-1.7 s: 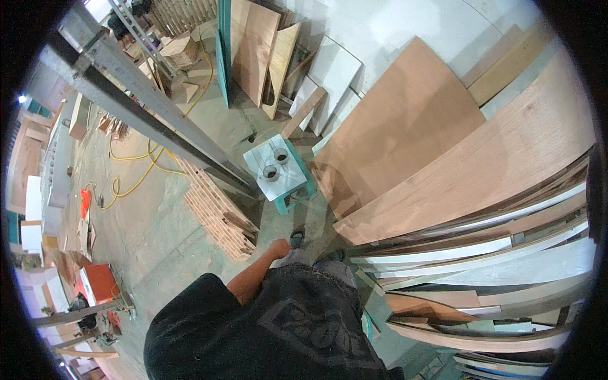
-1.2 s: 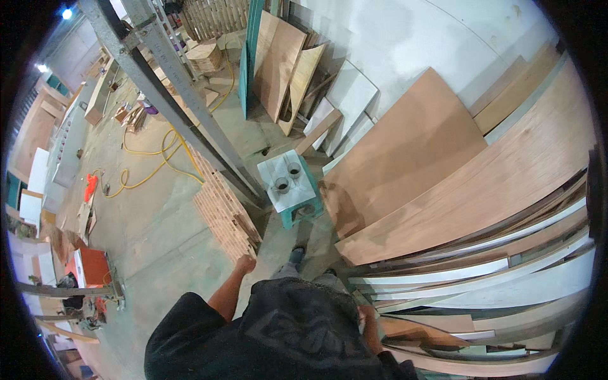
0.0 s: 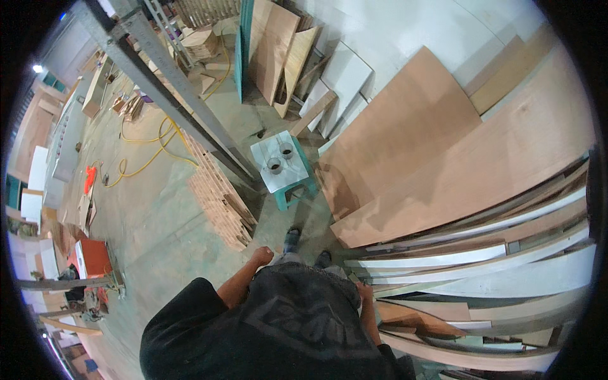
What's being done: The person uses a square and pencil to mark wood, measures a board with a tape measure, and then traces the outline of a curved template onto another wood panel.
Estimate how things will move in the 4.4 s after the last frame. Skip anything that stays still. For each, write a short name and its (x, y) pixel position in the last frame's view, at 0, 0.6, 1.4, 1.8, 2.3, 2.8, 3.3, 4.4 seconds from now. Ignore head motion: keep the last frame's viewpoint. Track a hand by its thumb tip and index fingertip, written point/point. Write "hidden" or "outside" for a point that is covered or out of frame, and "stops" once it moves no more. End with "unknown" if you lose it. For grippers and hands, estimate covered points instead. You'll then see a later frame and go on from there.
dark pencil: hidden hidden (364, 277) (359, 265) (309, 261) (235, 251) hidden hidden
left hand: (271, 252)/(269, 254) (276, 255)/(273, 256) (266, 281)/(266, 285) (260, 296)/(260, 299) (221, 304)/(223, 305) (234, 337)/(233, 337) (188, 290)/(192, 292) (131, 168)/(133, 172)
right hand: (356, 282)/(358, 284) (359, 284)/(364, 287) (357, 277)/(358, 282) (354, 272)/(356, 274) (301, 268)/(310, 266) (231, 257)/(242, 258) (202, 229)/(214, 230) (185, 196)/(191, 202)

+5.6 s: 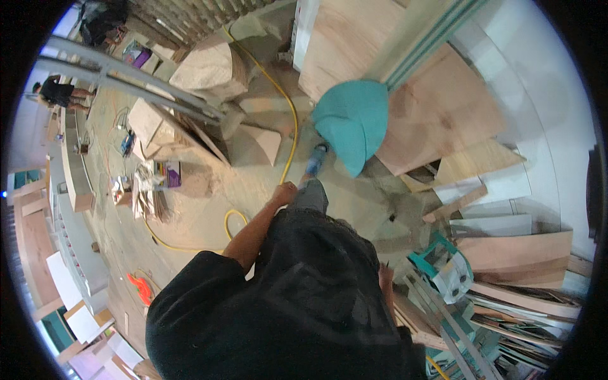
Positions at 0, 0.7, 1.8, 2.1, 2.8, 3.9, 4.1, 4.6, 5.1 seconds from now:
large teal curved template: (359, 116) (361, 117) (345, 128) (358, 129) (342, 137) (319, 102) (316, 96) (317, 90) (336, 76)
smaller teal curved template: (342, 141) (342, 141) (337, 136) (349, 141) hidden (357, 152) stops
dark pencil: (387, 265) (343, 252) (354, 240) (356, 237) hidden (353, 228) (356, 224) (375, 218) (384, 213)
left hand: (295, 186)/(291, 189) (377, 94)/(384, 85) (350, 108)/(344, 106) (369, 94)/(362, 93) (348, 101)/(341, 105) (297, 63)/(296, 69) (293, 57)/(291, 63) (284, 45)/(284, 53) outside
right hand: (376, 267)/(381, 264) (334, 245)/(334, 244) (352, 231)/(343, 236) (355, 229)/(347, 233) (320, 246)/(318, 247) (351, 220)/(343, 225) (354, 216)/(348, 221) (372, 212)/(366, 217) (378, 209)/(372, 214)

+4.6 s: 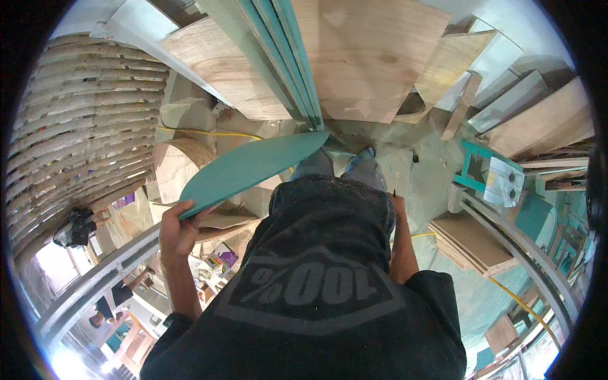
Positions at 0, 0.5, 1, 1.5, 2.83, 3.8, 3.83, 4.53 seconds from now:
large teal curved template: (249, 167) (237, 184) (245, 229) (342, 273) (383, 359) outside outside outside
dark pencil: (394, 194) (399, 184) hidden hidden hidden hidden hidden outside
left hand: (186, 202)/(194, 198) (130, 273)/(134, 262) (135, 323)/(138, 299) (252, 254)/(256, 239) (420, 354)/(421, 345) (453, 375)/(453, 366) (453, 373)/(454, 364) (476, 370)/(472, 367)
right hand: (387, 191)/(386, 197) (391, 186)/(389, 192) (364, 153)/(356, 157) (380, 299)/(380, 293) (336, 369)/(336, 365) outside outside outside

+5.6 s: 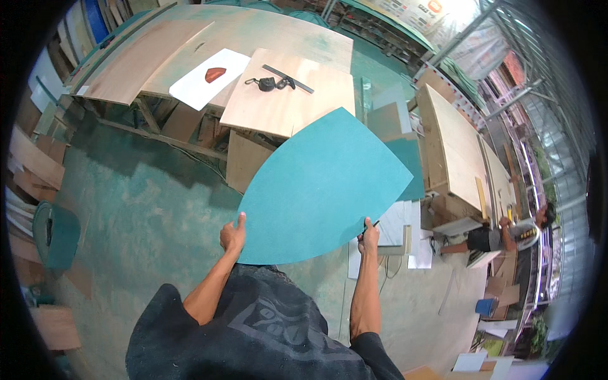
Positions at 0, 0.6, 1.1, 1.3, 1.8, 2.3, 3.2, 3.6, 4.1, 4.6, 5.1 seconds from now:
large teal curved template: (321, 190) (318, 128) (303, 98) (308, 97) (308, 87) (305, 86) (303, 87) (302, 90) (302, 86) (308, 85) (308, 86)
dark pencil: (371, 227) (363, 146) (340, 111) (344, 113) (340, 105) stops
left hand: (242, 215)/(232, 226) (262, 173)/(269, 184) (257, 140)/(261, 156) (273, 148)/(270, 165) (274, 139)/(271, 151) (274, 138)/(272, 149) (273, 138)/(271, 142) (276, 141)/(275, 145) (273, 147)/(279, 155) (276, 145)/(275, 152) (272, 147)/(273, 155)
right hand: (367, 216)/(365, 217) (356, 145)/(359, 146) (336, 112)/(341, 105) (339, 113)/(345, 106) (336, 104)/(343, 98) stops

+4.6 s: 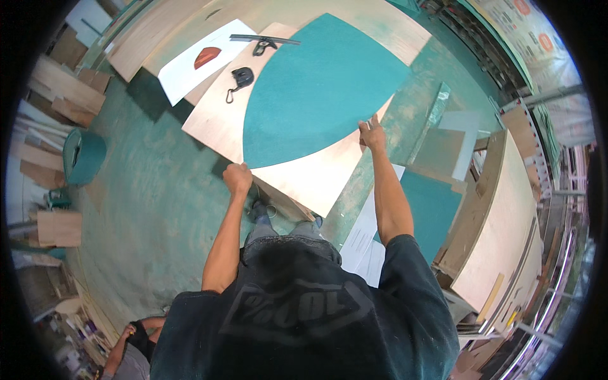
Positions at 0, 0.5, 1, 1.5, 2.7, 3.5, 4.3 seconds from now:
dark pencil: (370, 124) (365, 123) (360, 127) hidden (402, 82) (402, 82) (400, 89)
right hand: (359, 122)/(376, 114) (356, 121)/(373, 113) (352, 121)/(370, 113) (359, 124)/(375, 116) (399, 71)/(401, 78) (397, 74)/(399, 81) (394, 76)/(396, 84)

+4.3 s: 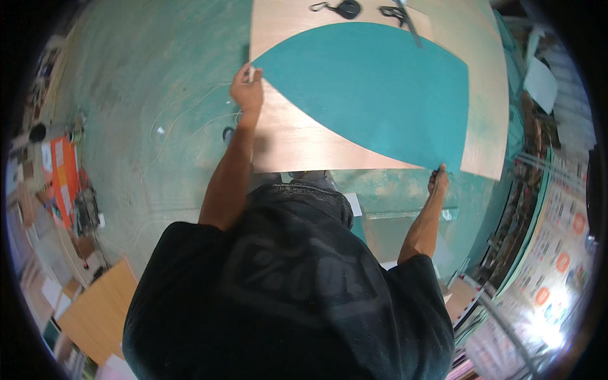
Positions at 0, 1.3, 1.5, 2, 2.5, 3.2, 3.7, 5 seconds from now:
large teal curved template: (375, 90) (392, 95) (392, 94) (392, 92) (392, 94) (393, 95) (391, 95) (377, 88)
left hand: (260, 69)/(249, 64) (237, 52)/(233, 61) (238, 52)/(233, 61) (238, 53)/(234, 62) (238, 55)/(234, 64) (242, 56)/(232, 61) (242, 57)/(235, 63) (265, 67)/(253, 64)

